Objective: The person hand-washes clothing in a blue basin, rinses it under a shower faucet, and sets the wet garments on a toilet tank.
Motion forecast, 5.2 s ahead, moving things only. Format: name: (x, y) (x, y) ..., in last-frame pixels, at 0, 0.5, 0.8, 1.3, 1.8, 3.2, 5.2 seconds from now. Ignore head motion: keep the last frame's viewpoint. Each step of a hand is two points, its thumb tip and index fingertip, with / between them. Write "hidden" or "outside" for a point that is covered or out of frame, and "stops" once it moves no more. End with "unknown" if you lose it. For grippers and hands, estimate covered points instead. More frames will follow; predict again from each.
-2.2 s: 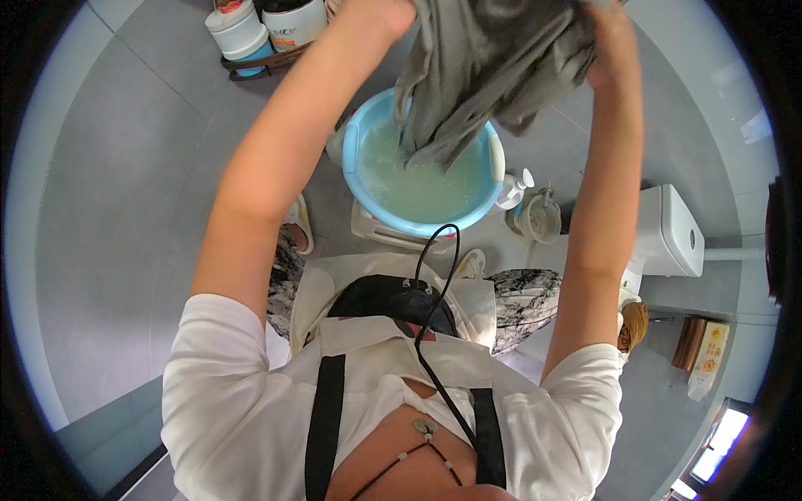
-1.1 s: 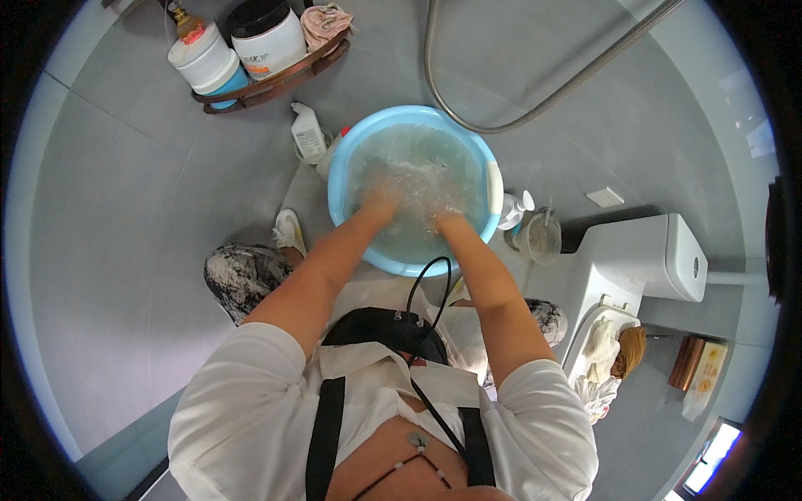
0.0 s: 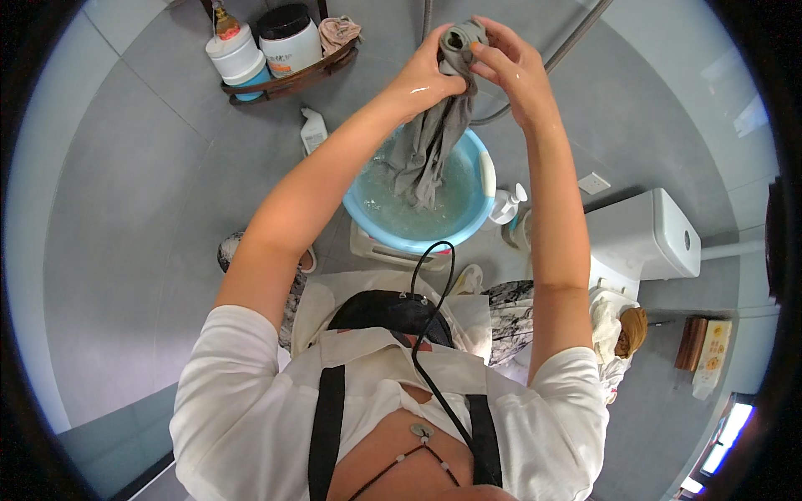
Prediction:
gray garment: (439, 113) (449, 98) (432, 129) (409, 148) (438, 173) (431, 152) (439, 165)
left hand: (461, 80)/(460, 42) (445, 66)/(439, 61) (383, 97)/(386, 96) (391, 143)/(418, 146) (407, 163)/(426, 159) (400, 143)/(426, 147) (451, 210)/(451, 208)
right hand: (477, 45)/(477, 23) (415, 166)/(434, 141) (464, 131)/(471, 123) (414, 142)/(420, 120) (460, 167)/(454, 160) (450, 129)/(448, 114) (422, 148)/(421, 149)

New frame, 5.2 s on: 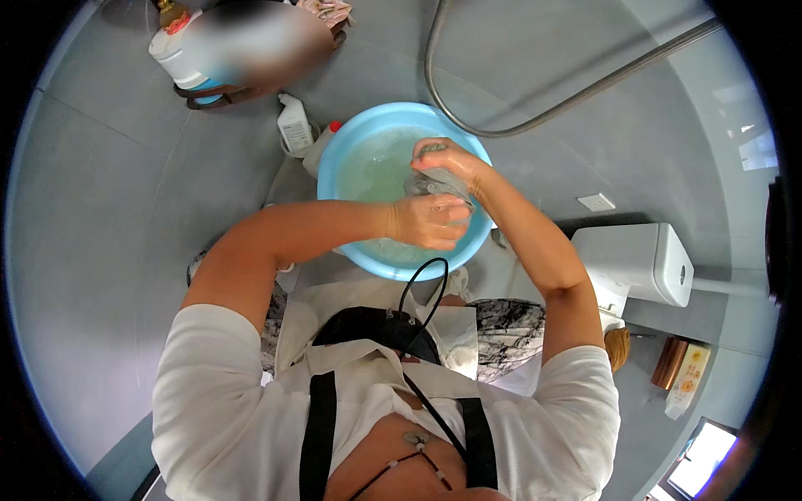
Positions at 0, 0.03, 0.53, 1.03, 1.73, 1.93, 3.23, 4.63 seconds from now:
gray garment: (437, 185) (435, 186) (422, 185) (461, 174) (613, 316) (611, 322) (607, 304) (607, 304)
left hand: (446, 235)/(446, 233) (445, 235)/(445, 233) (425, 230)/(429, 231) (420, 127)/(422, 120) (624, 292)/(622, 281) (624, 302)/(622, 292) (358, 157)/(359, 140) (326, 189)/(310, 161)
right hand: (418, 163)/(416, 162) (416, 165)/(415, 164) (416, 153)/(420, 152) (498, 179)/(486, 171) (621, 343)/(616, 328) (617, 350)/(612, 339) (470, 206)/(495, 193) (464, 220)/(480, 213)

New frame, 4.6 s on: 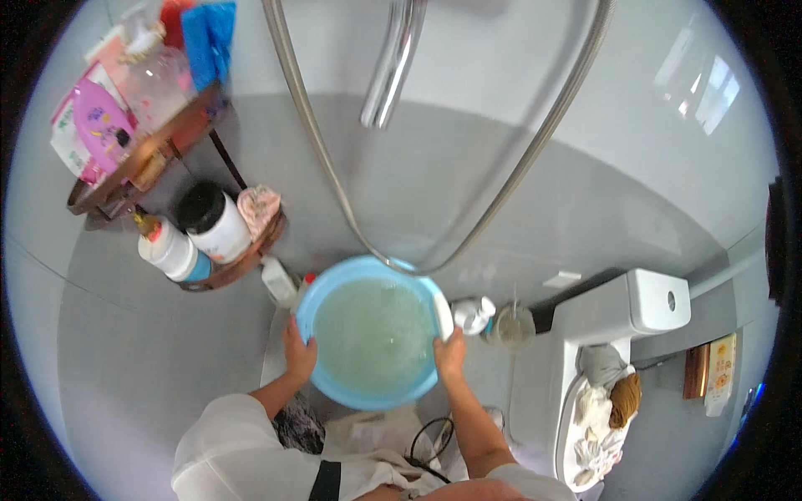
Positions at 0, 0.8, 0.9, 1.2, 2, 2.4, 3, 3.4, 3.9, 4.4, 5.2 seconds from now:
blue plastic basin: (372, 333) (371, 335) (368, 333) (371, 335) (386, 373) (407, 379) (516, 491) outside outside outside outside
left hand: (310, 338)/(292, 316) (306, 325)/(297, 317) (303, 326)/(294, 321) (307, 329)/(297, 322) (316, 354)/(311, 318) (319, 342)/(332, 333) (414, 442)/(422, 443) outside outside outside outside
right hand: (437, 340)/(452, 329) (431, 331)/(445, 324) (428, 331)/(443, 326) (428, 336)/(442, 329) (460, 378)/(475, 372) (492, 402)/(510, 395) (571, 488)/(584, 476) outside unknown

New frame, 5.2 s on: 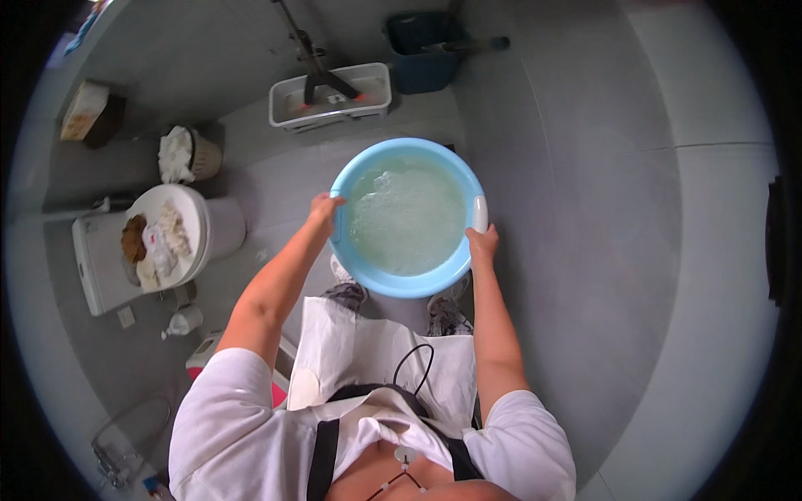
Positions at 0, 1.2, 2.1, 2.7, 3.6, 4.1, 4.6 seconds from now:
blue plastic basin: (407, 218) (402, 193) (397, 189) stops
left hand: (344, 201)/(339, 197) (356, 175)/(352, 174) (352, 169)/(345, 169) (350, 163)/(345, 166) stops
right hand: (468, 228)/(480, 225) (446, 204)/(455, 200) (442, 199)/(451, 195) stops

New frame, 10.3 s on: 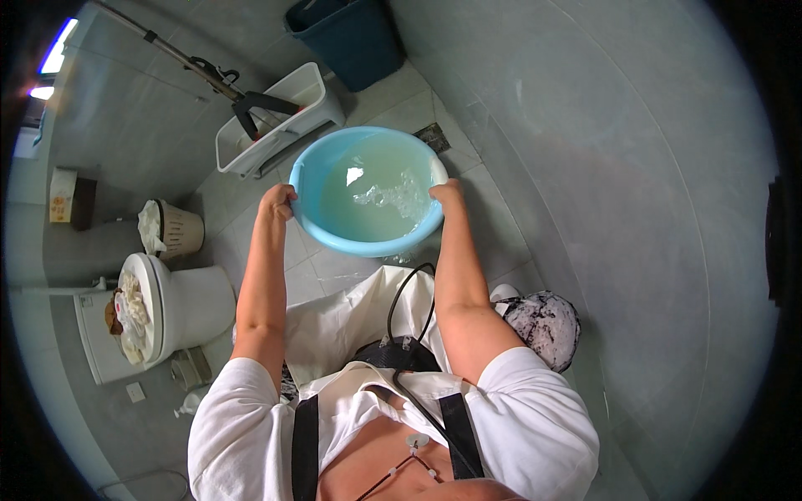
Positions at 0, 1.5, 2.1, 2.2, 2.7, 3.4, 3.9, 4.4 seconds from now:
left hand: (292, 192)/(292, 191) (297, 188)/(295, 187) (295, 185)/(294, 185) (296, 184)/(294, 184) (297, 178)/(297, 178) (296, 174)/(304, 170) (297, 164)/(305, 158) (298, 148)/(306, 139)
right hand: (431, 193)/(440, 188) (430, 205)/(436, 199) (430, 205)/(436, 199) (431, 204)/(436, 199) (430, 205)/(434, 200) (425, 213)/(428, 209) (420, 215)/(423, 211) (416, 213)/(418, 209)

